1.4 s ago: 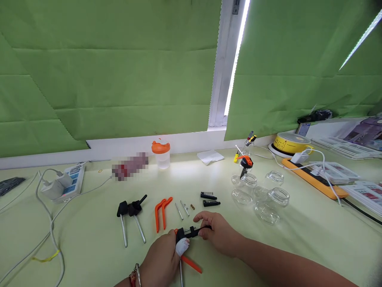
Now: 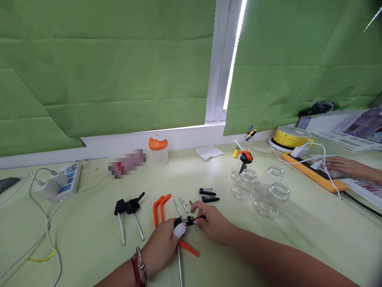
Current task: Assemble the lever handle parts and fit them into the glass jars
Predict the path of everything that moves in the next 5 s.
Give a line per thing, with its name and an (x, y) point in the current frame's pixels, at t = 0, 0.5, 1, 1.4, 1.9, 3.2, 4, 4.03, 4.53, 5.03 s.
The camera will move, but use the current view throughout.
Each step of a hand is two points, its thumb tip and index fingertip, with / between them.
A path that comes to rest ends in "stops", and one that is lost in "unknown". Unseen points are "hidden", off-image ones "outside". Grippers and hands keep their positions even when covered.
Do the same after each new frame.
black pump head with metal spout: (178, 222) (178, 221) (178, 221) (176, 223) (183, 231) stops
orange lever handle: (186, 246) (186, 245) (186, 245) (183, 247) (182, 258) stops
black plastic pump tube: (194, 220) (194, 219) (194, 219) (198, 219) (214, 205) (217, 198) (228, 221) (229, 224) (227, 218) (209, 206)
left hand: (185, 221)/(181, 235) (185, 221)/(180, 235) (185, 220)/(181, 235) (184, 221)/(179, 235) (189, 233)/(180, 241) (190, 231)/(181, 241) (191, 231)/(181, 241) (191, 231)/(180, 240) (190, 233)/(179, 241) (190, 234)/(178, 241)
right hand: (198, 223)/(194, 218) (198, 222)/(195, 217) (198, 221)/(195, 217) (203, 222)/(202, 219) (214, 206)/(214, 207) (220, 189)/(226, 195) (231, 220)/(229, 219) (233, 223)/(230, 223) (228, 222)/(225, 218) (207, 210)/(203, 200)

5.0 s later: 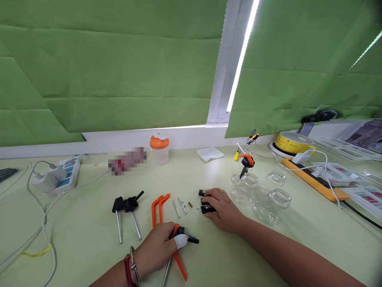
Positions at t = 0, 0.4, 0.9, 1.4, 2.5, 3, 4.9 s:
black pump head with metal spout: (180, 232) (179, 232) (181, 230) (183, 234) (185, 261) (182, 229) (107, 203)
orange lever handle: (178, 261) (178, 261) (181, 258) (176, 263) (169, 286) (169, 259) (143, 210)
left hand: (188, 237)/(176, 243) (188, 236)/(179, 243) (186, 233)/(181, 241) (189, 246)/(189, 239) (180, 277)/(185, 268) (180, 242)/(184, 235) (110, 202)/(112, 200)
right hand: (206, 213)/(202, 202) (203, 209)/(195, 192) (197, 241)/(203, 249) (194, 241)/(201, 257) (187, 214)/(181, 215) (186, 236)/(182, 223) (243, 160)/(243, 152)

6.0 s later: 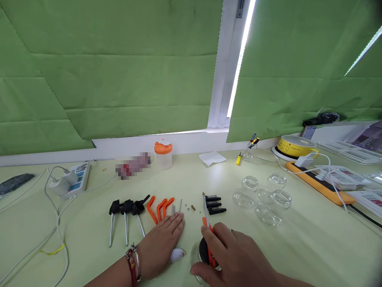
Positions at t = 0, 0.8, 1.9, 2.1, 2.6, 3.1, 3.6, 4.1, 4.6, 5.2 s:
black pump head with metal spout: (207, 251) (198, 259) (189, 263) (174, 253) (168, 242) (169, 240) (166, 238) (164, 238) (150, 225) (160, 234)
orange lever handle: (208, 239) (201, 251) (191, 246) (181, 239) (179, 233) (179, 232) (177, 230) (175, 230) (161, 213) (169, 217)
black plastic pump tube: hidden hidden hidden hidden (169, 274) (169, 267) (167, 265) (165, 265) (161, 257) (188, 246)
clear glass jar: (200, 261) (191, 270) (201, 275) (178, 278) (173, 272) (173, 266) (170, 264) (168, 266) (166, 260) (193, 248)
left hand: (183, 253)/(188, 222) (192, 237)/(200, 215) (200, 282)/(204, 235) (188, 270)/(192, 240) (180, 233)/(182, 230) (179, 231)/(181, 228) (177, 231)/(180, 227) (175, 231)/(178, 226) (156, 215)/(165, 213) (168, 231)/(171, 224)
right hand: (196, 269)/(202, 230) outside/(195, 236) (207, 203)/(211, 214) (205, 209)/(209, 223) (201, 217)/(202, 224) (202, 213)/(203, 225) (202, 214)/(204, 220) (203, 217)/(202, 221) (205, 219)/(200, 221) (205, 235)/(195, 241)

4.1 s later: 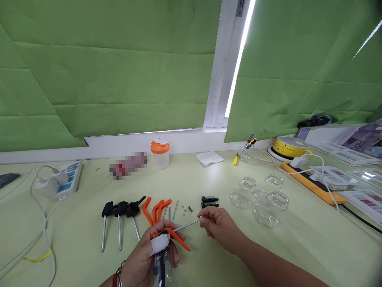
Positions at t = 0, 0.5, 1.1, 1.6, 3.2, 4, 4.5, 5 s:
black pump head with metal spout: (159, 242) (145, 229) (156, 238) (163, 245) (158, 240) (165, 252) (180, 245) (175, 229)
orange lever handle: (172, 233) (157, 215) (165, 220) (170, 222) (158, 209) (168, 221) (179, 268) (180, 254)
black plastic pump tube: (161, 273) (158, 264) (185, 250) (192, 254) (185, 228) (193, 241) (204, 236) (194, 226)
clear glass jar: (164, 273) (162, 266) (190, 252) (196, 255) (239, 235) (259, 205) stops
left hand: (171, 234)/(175, 229) (152, 219)/(161, 215) (165, 235)/(167, 227) (171, 231)/(170, 245) (164, 220)/(164, 234) (170, 228)/(168, 244) (174, 244)/(173, 253) (184, 237)/(183, 233)
right hand: (200, 219)/(199, 222) (202, 220)/(197, 222) (203, 238)/(192, 244) (213, 253)/(199, 227) (241, 240)/(240, 220) (243, 234)/(248, 214) (208, 235)/(208, 248) (198, 227)/(193, 227)

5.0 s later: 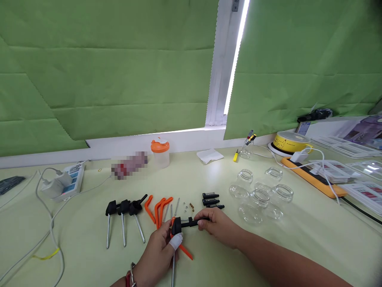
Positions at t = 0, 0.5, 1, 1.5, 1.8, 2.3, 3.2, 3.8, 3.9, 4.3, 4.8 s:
right hand: (199, 223)/(195, 223) (196, 222)/(189, 217) (196, 222)/(191, 218) (196, 223)/(192, 218) (196, 222)/(193, 219) (197, 222)/(191, 217) (197, 221)/(192, 218) (196, 221)/(191, 217) (196, 221)/(191, 217) (196, 221)/(190, 215) (200, 222)/(198, 220)

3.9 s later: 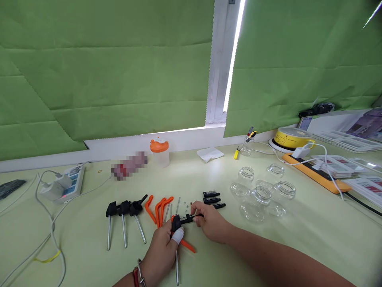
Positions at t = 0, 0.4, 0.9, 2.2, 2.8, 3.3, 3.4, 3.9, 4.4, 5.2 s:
black pump head with metal spout: (176, 223) (176, 222) (173, 223) (184, 231) stops
orange lever handle: (186, 244) (185, 244) (181, 245) (183, 257) stops
black plastic pump tube: (192, 218) (192, 217) (195, 218) (224, 207) (227, 207) (221, 215) (220, 227) (217, 233) (199, 222) (215, 226)
small metal spring: hidden hidden hidden (216, 211) (217, 211) (221, 220) (219, 224) (204, 216) (196, 210) (209, 215)
left hand: (185, 227)/(189, 226) (184, 226)/(188, 228) (184, 228)/(181, 226) (191, 240)/(192, 228) stops
right hand: (197, 221)/(191, 216) (197, 220)/(191, 214) (200, 221)/(199, 219) (225, 205)/(226, 211) (228, 203)/(229, 210) (225, 214)/(226, 218) (224, 227)/(226, 226) (222, 234)/(220, 235) (202, 227)/(202, 223) (220, 225)/(217, 228)

